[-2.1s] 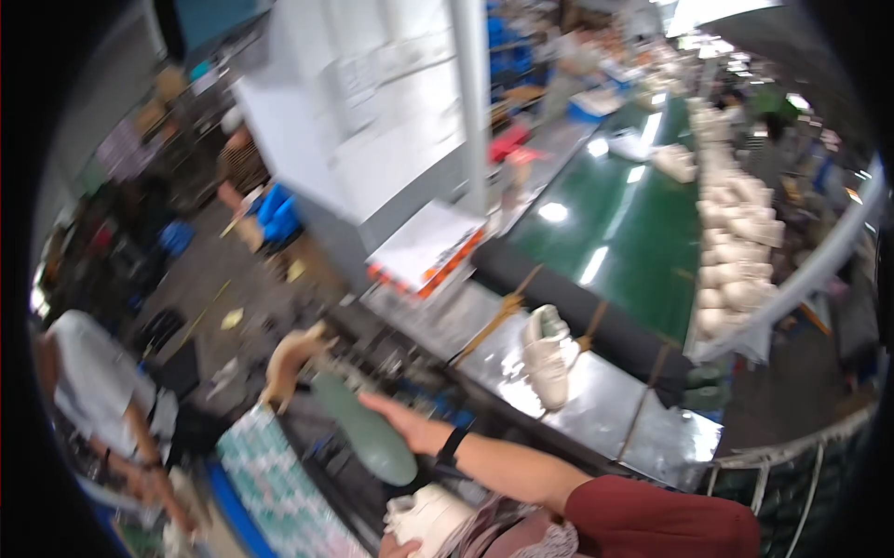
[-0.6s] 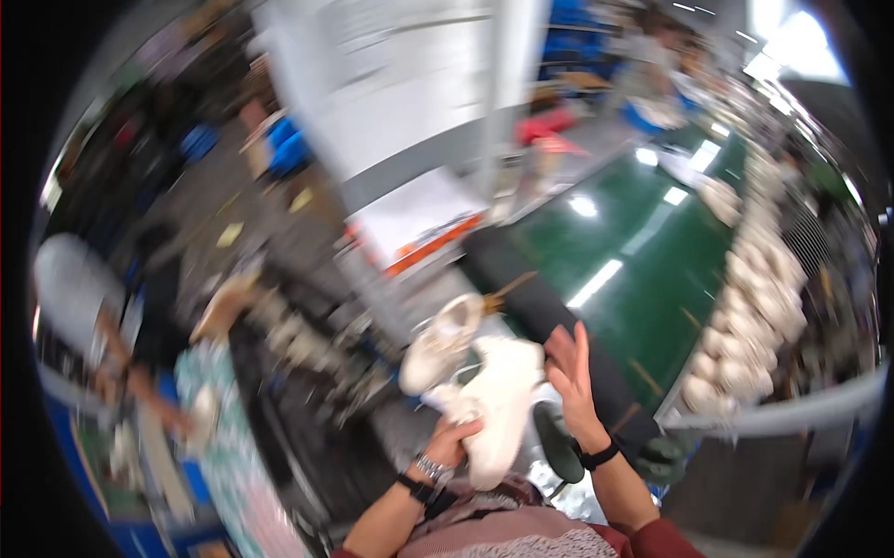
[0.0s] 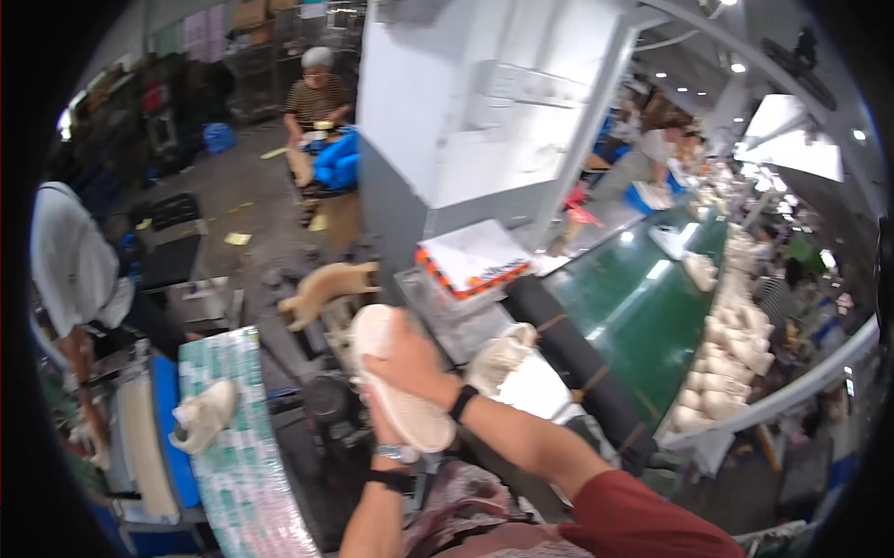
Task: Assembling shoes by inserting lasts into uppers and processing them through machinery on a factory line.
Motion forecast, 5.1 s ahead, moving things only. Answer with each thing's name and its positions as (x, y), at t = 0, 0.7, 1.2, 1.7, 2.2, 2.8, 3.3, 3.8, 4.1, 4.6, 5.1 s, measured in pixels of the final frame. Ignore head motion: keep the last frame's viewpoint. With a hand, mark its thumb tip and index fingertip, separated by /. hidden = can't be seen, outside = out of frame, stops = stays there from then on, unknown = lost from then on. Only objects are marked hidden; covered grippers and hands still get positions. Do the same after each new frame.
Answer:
green shoe last: (589, 446) (589, 446) (589, 446) (589, 446) (589, 446) (589, 446) (589, 446) (590, 489) outside outside outside
green shoe last: hidden hidden hidden (350, 387) (621, 382) (606, 437) (611, 470) (597, 518) outside outside outside
cream sneaker: (500, 357) (500, 357) (500, 357) (500, 357) (500, 357) (556, 337) (664, 344) stops
cream sneaker: (400, 379) (401, 379) (399, 393) (406, 497) (487, 419) (557, 377) (662, 363) stops
left hand: (375, 383)/(401, 364) (384, 401)/(412, 393) (365, 404)/(401, 402) (452, 481)/(462, 467) (487, 426)/(476, 402) (554, 378)/(562, 346) (612, 410)/(617, 398) (567, 480)/(568, 477) outside/(555, 553) outside outside
right hand: (360, 365)/(390, 314) (361, 373)/(393, 335) (376, 399)/(411, 352) (355, 373)/(342, 372) (593, 417)/(624, 396) (563, 441)/(577, 426) (564, 474)/(573, 483) (576, 502)/(548, 520) outside outside outside

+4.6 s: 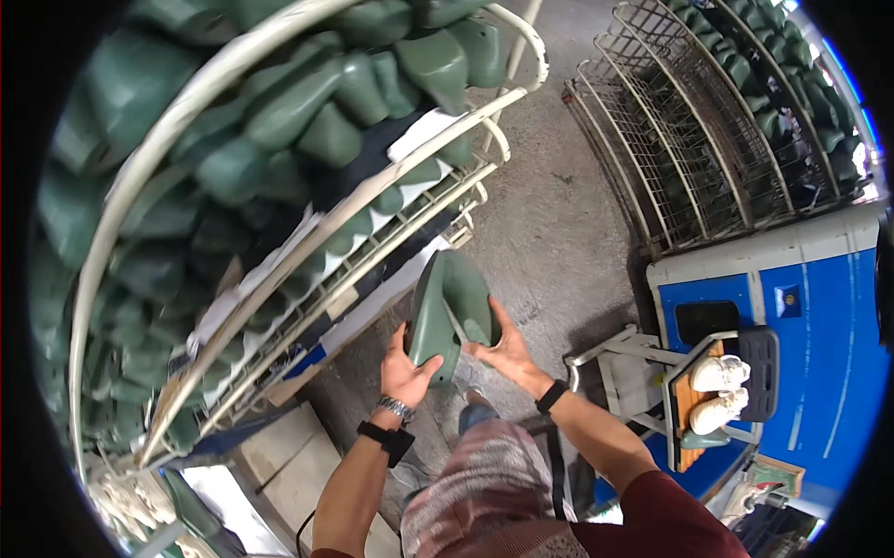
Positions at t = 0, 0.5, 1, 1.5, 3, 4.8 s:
green shoe last: (432, 324) (450, 217) hidden hidden hidden hidden
green shoe last: (468, 296) (456, 255) (446, 222) hidden hidden hidden
left hand: (437, 361)/(401, 325) (448, 235)/(439, 227) (442, 275)/(429, 266) (398, 474)/(390, 474) (570, 549)/(572, 541) outside
right hand: (462, 350)/(490, 300) (473, 208)/(470, 204) (458, 212)/(443, 229) (461, 217)/(450, 217) outside outside

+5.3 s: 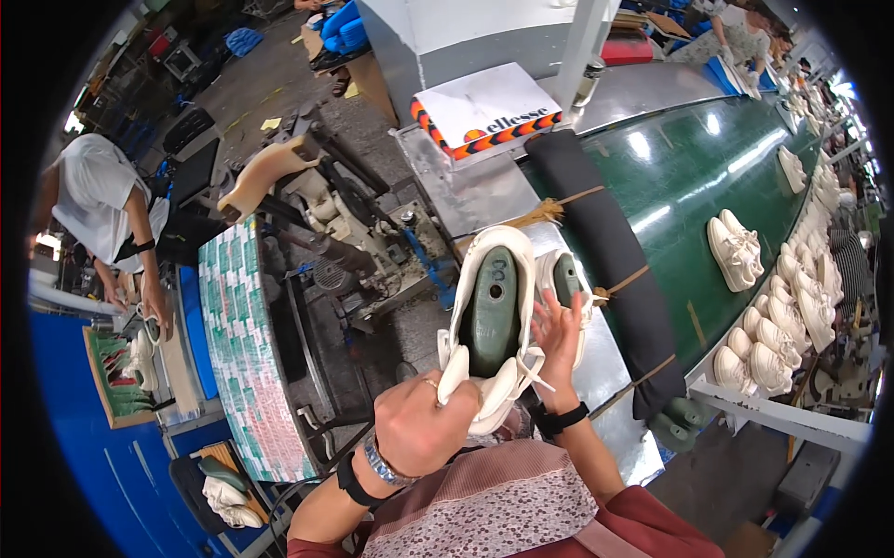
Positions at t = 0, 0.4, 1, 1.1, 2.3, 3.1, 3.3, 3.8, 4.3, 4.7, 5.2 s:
cream sneaker: (492, 328) (503, 332) (455, 344) (447, 344) (352, 272) (355, 364) (348, 415) (499, 241) stops
cream sneaker: (564, 296) (564, 296) (564, 296) (564, 296) (564, 296) (564, 296) (564, 296) (564, 296) (576, 339) (429, 299) (330, 266)
green shoe last: (493, 307) (510, 314) (435, 295) (415, 289) hidden (333, 266) (314, 279) (593, 375) (600, 388) stops
green shoe last: (566, 279) (566, 279) (566, 279) (566, 279) (566, 279) (566, 279) (566, 279) (566, 279) (571, 282) (380, 260) hidden
left hand: (457, 402)/(469, 386) (501, 419)/(507, 401) (426, 383)/(412, 363) (413, 365)/(398, 347) (363, 275)/(412, 259) (350, 388)/(367, 372) (342, 425)/(338, 391) (468, 278)/(455, 244) (575, 329)/(567, 326) (392, 307)/(397, 293) (377, 220)/(413, 202)
right hand: (567, 309)/(567, 291) (534, 301)/(463, 293) (512, 297)/(454, 295) (503, 295)/(449, 295) (343, 264)/(339, 195) (380, 277)/(367, 276) (334, 255)/(302, 268) (594, 377)/(609, 368) (633, 379)/(622, 370) (441, 289)/(457, 237) (297, 272)/(303, 201)

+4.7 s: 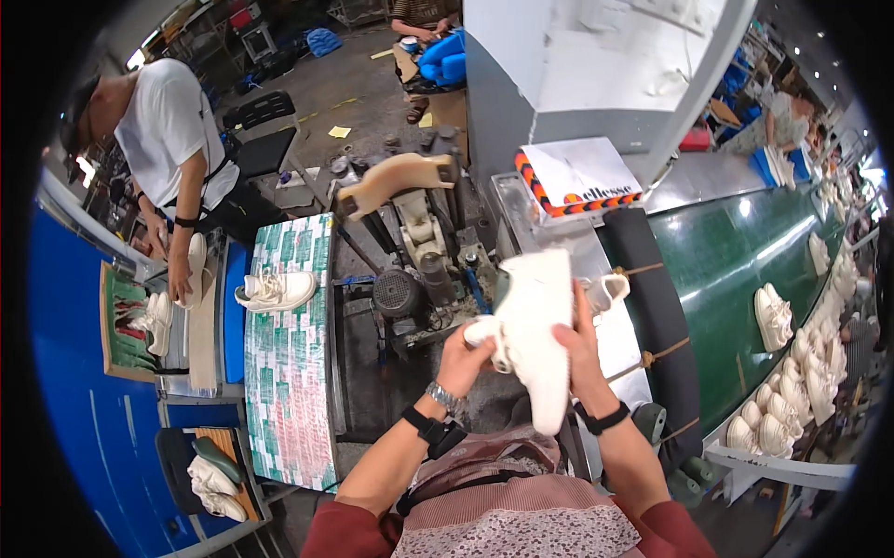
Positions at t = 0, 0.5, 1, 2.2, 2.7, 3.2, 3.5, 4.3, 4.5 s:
cream sneaker: (534, 335) (441, 283) (444, 296) (472, 383) (654, 364) (741, 424) (741, 424) hidden hidden
green shoe last: (500, 290) hidden hidden (566, 320) (606, 423) (591, 450) (600, 441) hidden hidden
left hand: (495, 335)/(496, 324) (493, 253)/(522, 245) (448, 328)/(472, 316) (449, 392)/(445, 378) (687, 424)/(687, 394) (701, 335)/(721, 315) (637, 424)/(647, 408) outside outside/(736, 557)
right hand: (561, 327)/(570, 285) (410, 280)/(437, 215) (418, 308)/(448, 242) (549, 381)/(608, 332) (624, 434)/(639, 430) (603, 413)/(629, 408) (552, 506)/(552, 518) outside outside

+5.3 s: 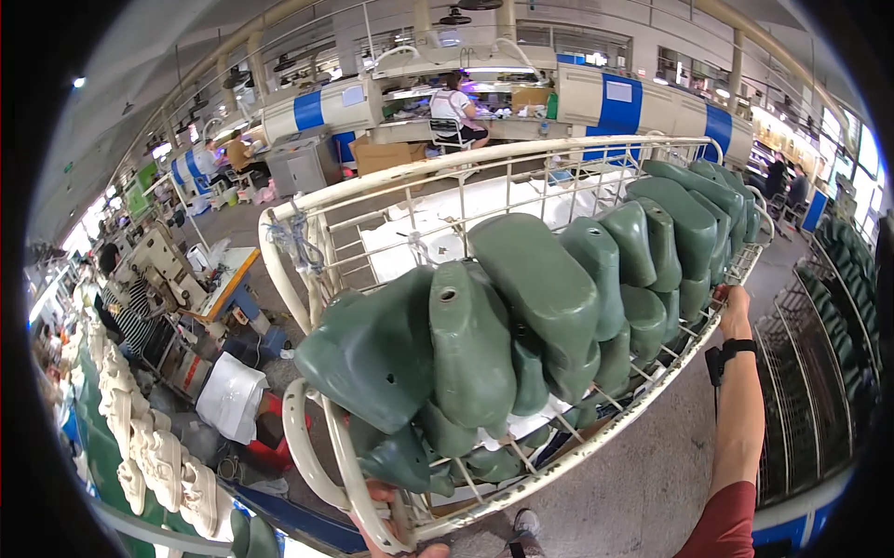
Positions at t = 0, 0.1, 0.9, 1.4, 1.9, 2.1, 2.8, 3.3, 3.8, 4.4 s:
white wire rack cart of lasts: (524, 335) (544, 320) (594, 245) (574, 234) (576, 260) (566, 257) (482, 214) (396, 235) (450, 288) (579, 271)
left hand: (444, 543)/(389, 492) (488, 533)/(430, 483) (468, 147)/(450, 145) (479, 134)/(487, 146) (459, 132)/(468, 145) (448, 135)/(459, 149) (437, 163)/(441, 178) (462, 196)/(468, 173) (526, 233)/(515, 217) (437, 285)/(433, 305)
right hand: (729, 287)/(723, 283) (726, 271)/(720, 268) (687, 265)/(679, 262) (729, 233)/(716, 262) (732, 220)/(721, 245) (737, 220)/(725, 241) (768, 222)/(776, 218) (480, 211)/(486, 190) (628, 239)/(634, 226) (762, 212)/(745, 212)

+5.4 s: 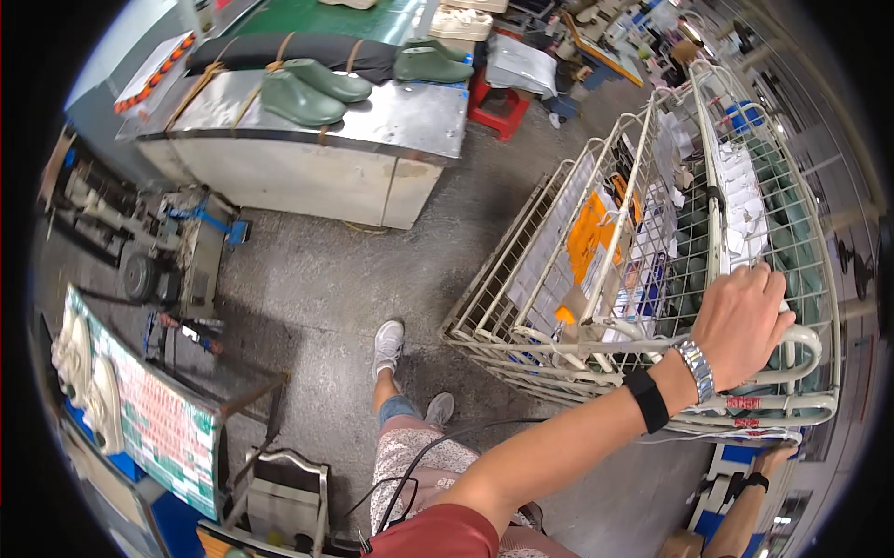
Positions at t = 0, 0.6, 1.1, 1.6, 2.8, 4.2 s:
green shoe last: (330, 80) (330, 80) (330, 80) (330, 80) (308, 112) hidden
green shoe last: (299, 100) (299, 100) (299, 100) (299, 100) (309, 125) hidden
white wire rack cart of lasts: (664, 251) (653, 255) (658, 255) (637, 237) (637, 237) hidden
left hand: (785, 316)/(770, 296) (710, 542)/(729, 514) outside (557, 460)/(601, 421) (274, 109)/(288, 116) (129, 363)/(128, 371)
right hand: (786, 428)/(785, 427) (769, 447)/(767, 443) (659, 529)/(659, 522) (433, 432)/(436, 424) (261, 114)/(275, 143) (212, 130)/(208, 127)

